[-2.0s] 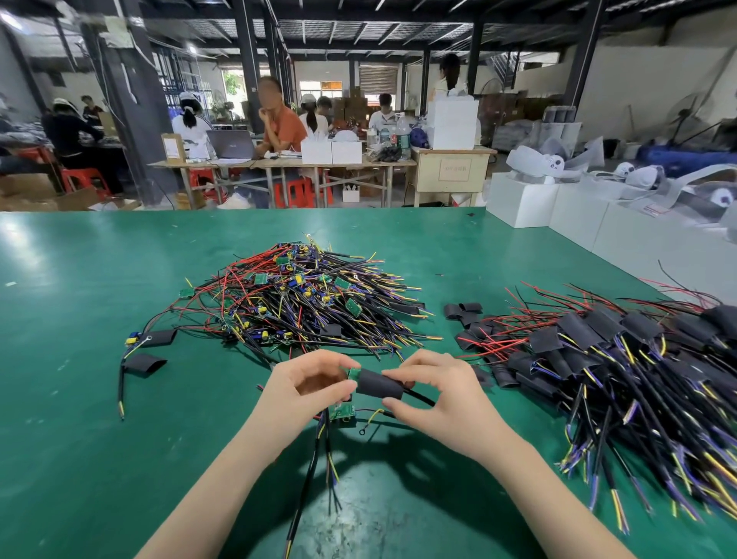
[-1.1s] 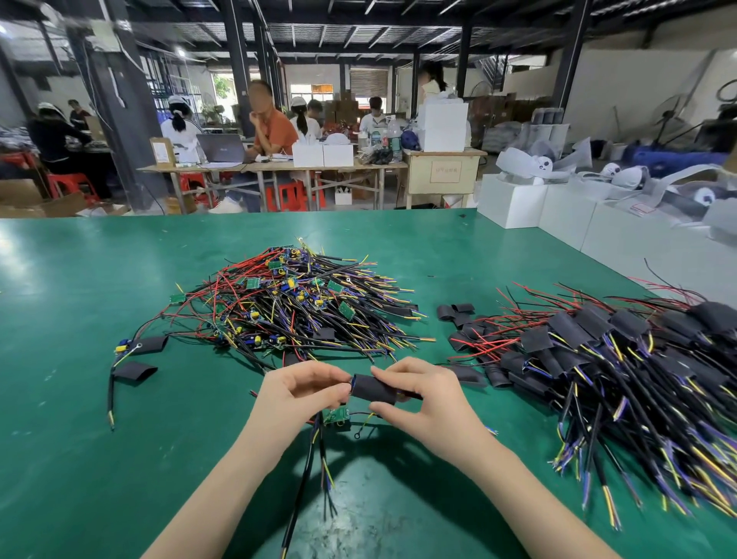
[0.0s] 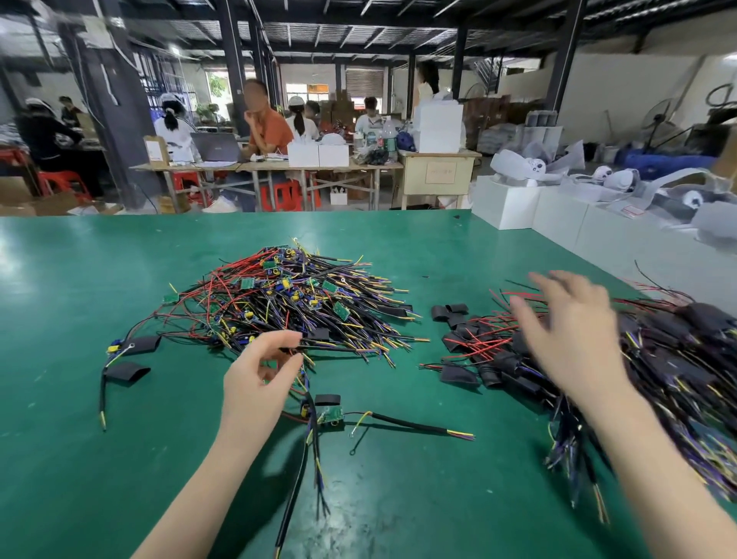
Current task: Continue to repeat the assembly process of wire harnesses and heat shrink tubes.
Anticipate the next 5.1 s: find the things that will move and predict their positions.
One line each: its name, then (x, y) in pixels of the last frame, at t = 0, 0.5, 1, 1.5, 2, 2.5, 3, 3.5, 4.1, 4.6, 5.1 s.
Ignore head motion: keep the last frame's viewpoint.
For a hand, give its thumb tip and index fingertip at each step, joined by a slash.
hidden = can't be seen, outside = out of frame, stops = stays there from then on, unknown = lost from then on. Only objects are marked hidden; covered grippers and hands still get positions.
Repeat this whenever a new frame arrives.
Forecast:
wire harness with circuit board: (311, 424) (315, 408) (315, 407) (313, 415) (297, 384) (239, 310) (314, 387) (314, 386) (325, 400) (332, 403) (336, 411)
black heat shrink tube: (320, 333) (320, 333) (320, 333) (320, 333) (317, 332) (346, 315) (423, 356) (428, 361) (415, 384) (405, 395) (404, 395)
left hand: (297, 359)/(302, 340) (302, 397)/(321, 394) (307, 399)/(303, 395) (305, 412)/(322, 404) (301, 377)/(313, 368) (247, 324)/(255, 296) (321, 387)/(336, 375) (318, 386)/(333, 372) (331, 399)/(345, 395) (347, 403)/(352, 402) (335, 433)/(334, 400)
right hand: (516, 303)/(537, 281) (461, 373)/(460, 363) (429, 375)/(422, 378) (342, 327)/(325, 328) (318, 338)/(326, 334) (346, 328)/(354, 322) (420, 376)/(417, 349) (424, 378)/(417, 351) (414, 399)/(413, 374) (403, 411)/(398, 389) (398, 404)/(396, 383)

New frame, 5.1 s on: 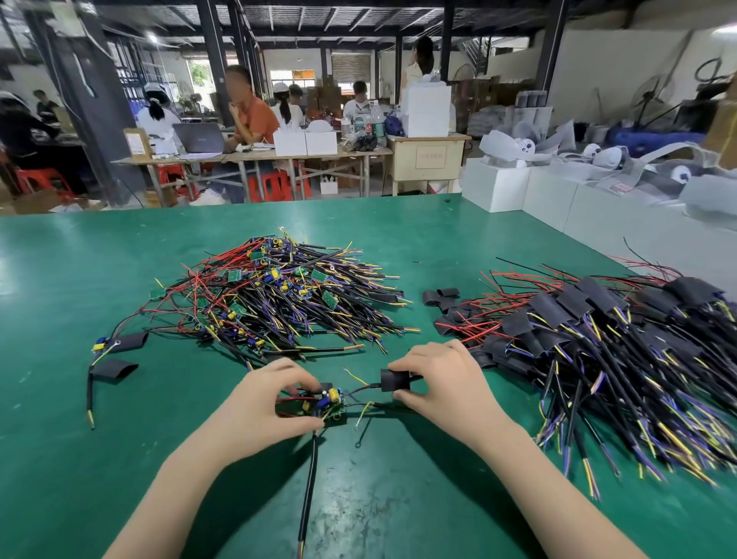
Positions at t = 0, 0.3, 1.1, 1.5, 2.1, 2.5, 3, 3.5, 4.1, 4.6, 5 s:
wire harness with circuit board: (326, 399) (338, 404) (343, 384) (346, 385) (350, 387) (349, 385) (350, 381) (352, 379) (352, 385) (344, 377) (350, 382)
black heat shrink tube: (394, 379) (384, 387) (373, 386) (371, 389) (367, 390) (366, 386) (369, 382) (371, 380) (366, 385) stops
left hand: (326, 421)/(325, 388) (329, 409)/(329, 406) (342, 393)/(344, 377) (343, 390)/(344, 381) (344, 395)/(348, 379) (332, 385)/(338, 377) (331, 382)/(338, 375) (331, 379)/(336, 380) (336, 383)/(338, 385) (323, 381)/(325, 381) (336, 388)/(332, 389)
right hand: (390, 389)/(387, 368) (381, 396)/(375, 374) (367, 403)/(361, 373) (370, 405)/(357, 376) (361, 405)/(351, 375) (360, 398)/(352, 369) (352, 398)/(360, 363) (355, 392)/(367, 377) (349, 401)/(356, 361) (365, 392)/(366, 372) (361, 390)/(370, 388)

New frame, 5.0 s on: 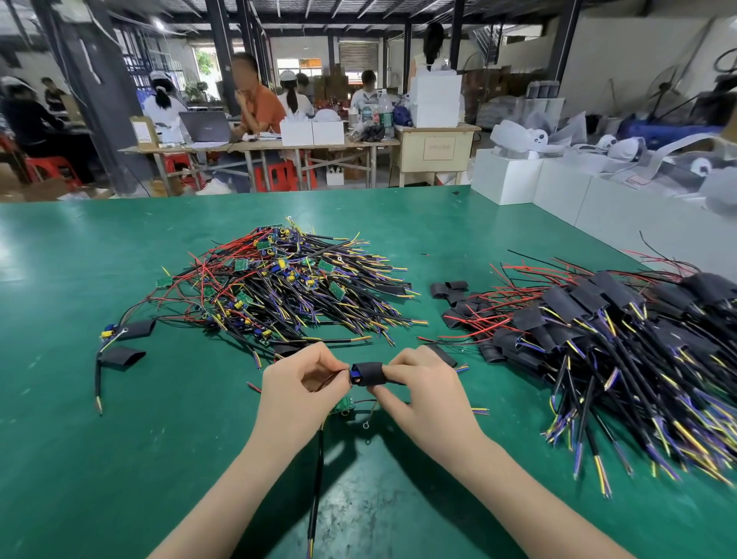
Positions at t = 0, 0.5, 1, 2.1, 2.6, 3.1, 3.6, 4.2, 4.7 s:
black heat shrink tube: (370, 373) (358, 361) (369, 362) hidden hidden hidden hidden hidden hidden
wire harness with circuit board: hidden hidden hidden hidden hidden (273, 348) (311, 372) (248, 319) (309, 352)
black heat shrink tube: hidden hidden hidden hidden (431, 324) (418, 312) (441, 292) (424, 347) (427, 343)
wire harness with black cable: hidden hidden hidden (306, 341) (306, 341) (308, 350) (344, 368) (354, 360) (354, 360)
left hand: (344, 379)/(340, 380) (332, 361)/(333, 361) (343, 368)/(338, 356) (267, 359)/(280, 344) (277, 352)/(283, 338) (289, 343)/(293, 343) (310, 361)/(327, 342) (248, 299)/(240, 294) (319, 348)/(326, 342)
right hand: (370, 382)/(379, 379) (372, 367)/(375, 339) (376, 369)/(368, 346) (446, 307)/(454, 301) (433, 323)/(444, 316) (415, 313)/(425, 317) (436, 298)/(440, 296) (425, 359)/(417, 349) (430, 357)/(422, 341)

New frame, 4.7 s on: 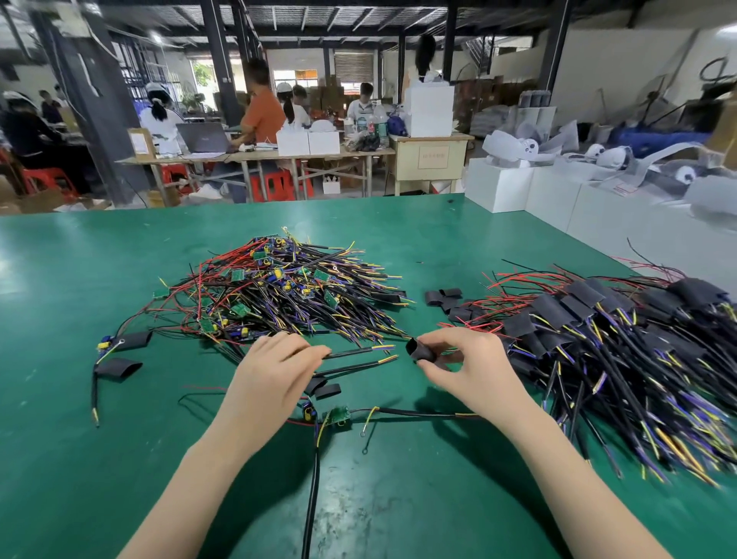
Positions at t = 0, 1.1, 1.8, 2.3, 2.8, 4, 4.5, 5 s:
wire harness with circuit board: (305, 361) (328, 389) (324, 391) (329, 395) (339, 407) (342, 405) (346, 397) (351, 395)
black heat shrink tube: (420, 350) (387, 384) (385, 380) (376, 388) (384, 383) (372, 404) stops
left hand: (314, 357)/(321, 351) (355, 392)/(360, 381) (347, 385)/(354, 386) (351, 388)/(351, 389) (340, 408)/(338, 399) (349, 419)/(351, 393) (359, 413)/(353, 388) (353, 410)/(358, 386)
right hand: (424, 364)/(416, 348) (390, 394)/(385, 381) (385, 392)/(378, 369) (373, 402)/(365, 379) (383, 394)/(375, 377) (376, 416)/(363, 394) (387, 410)/(363, 384) (377, 417)/(357, 390)

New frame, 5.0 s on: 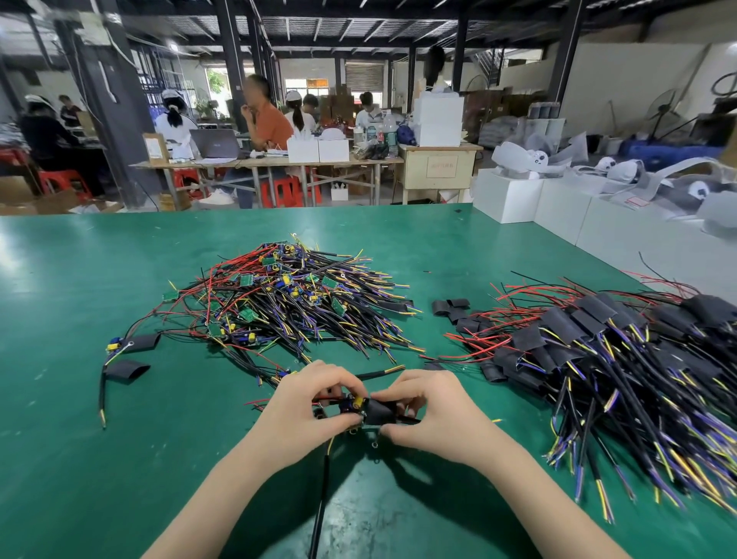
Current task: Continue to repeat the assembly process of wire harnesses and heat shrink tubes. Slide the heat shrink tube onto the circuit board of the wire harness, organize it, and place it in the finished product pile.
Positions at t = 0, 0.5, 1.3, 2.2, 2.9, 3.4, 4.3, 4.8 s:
wire harness with circuit board: (357, 405) (355, 402) (368, 404) (365, 390) (384, 365) (605, 311) hidden hidden
black heat shrink tube: (380, 411) (374, 405) (386, 406) (376, 388) (388, 364) (608, 311) hidden hidden
left hand: (358, 420)/(365, 396) (351, 406)/(360, 393) (357, 414)/(363, 393) (355, 403)/(353, 375) (356, 393)/(353, 371) (313, 363)/(320, 357) (272, 309)/(271, 280) (272, 305)/(287, 286)
right hand: (383, 428)/(362, 399) (369, 422)/(364, 392) (378, 420)/(368, 391) (376, 401)/(378, 395) (395, 371)/(384, 358) (602, 309)/(625, 294) (431, 370)/(438, 368) (426, 372)/(443, 379)

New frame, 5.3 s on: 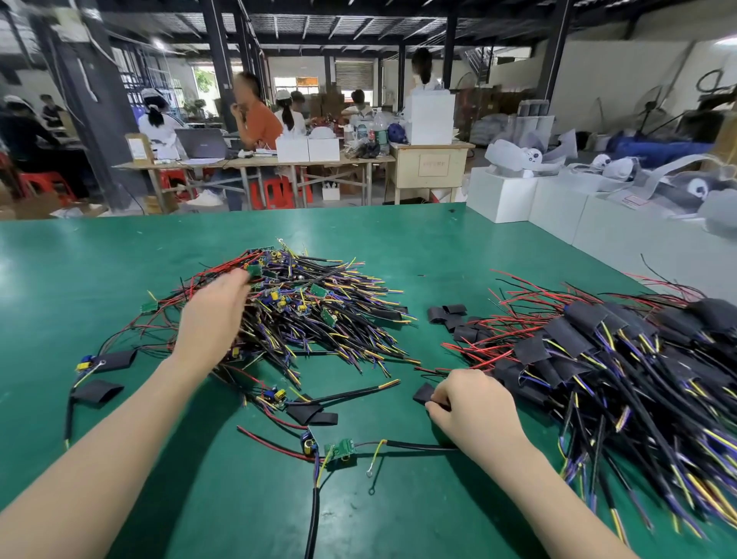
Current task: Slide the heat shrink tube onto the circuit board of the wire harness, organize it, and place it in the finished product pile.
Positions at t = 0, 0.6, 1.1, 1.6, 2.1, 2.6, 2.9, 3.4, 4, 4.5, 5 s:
wire harness with circuit board: (244, 282) (221, 263) (160, 233) (250, 381) (278, 392) (282, 391) (284, 395) (289, 397) (287, 396) (287, 396) (300, 400)
black heat shrink tube: (426, 394) (426, 394) (424, 392) (427, 394) (430, 396) (430, 396) (430, 396) (413, 396) (391, 406) stops
left hand: (243, 289)/(244, 283) (216, 240)/(223, 242) (145, 181)/(158, 180) (274, 374)/(286, 379) (288, 388)/(296, 394) (287, 390)/(295, 396) (290, 393)/(298, 400) (293, 396)/(300, 403) (290, 394)/(302, 401) (293, 394)/(301, 400) (307, 399)/(315, 403)
right hand: (431, 392)/(444, 400) (428, 397)/(431, 393) (429, 393)/(429, 394) (394, 392)/(392, 382) (433, 327)/(454, 313) (472, 335)/(485, 358) (500, 380)/(494, 366) (443, 402)/(435, 399) (418, 362)/(413, 360) (410, 361)/(416, 351) (407, 369)/(422, 366)

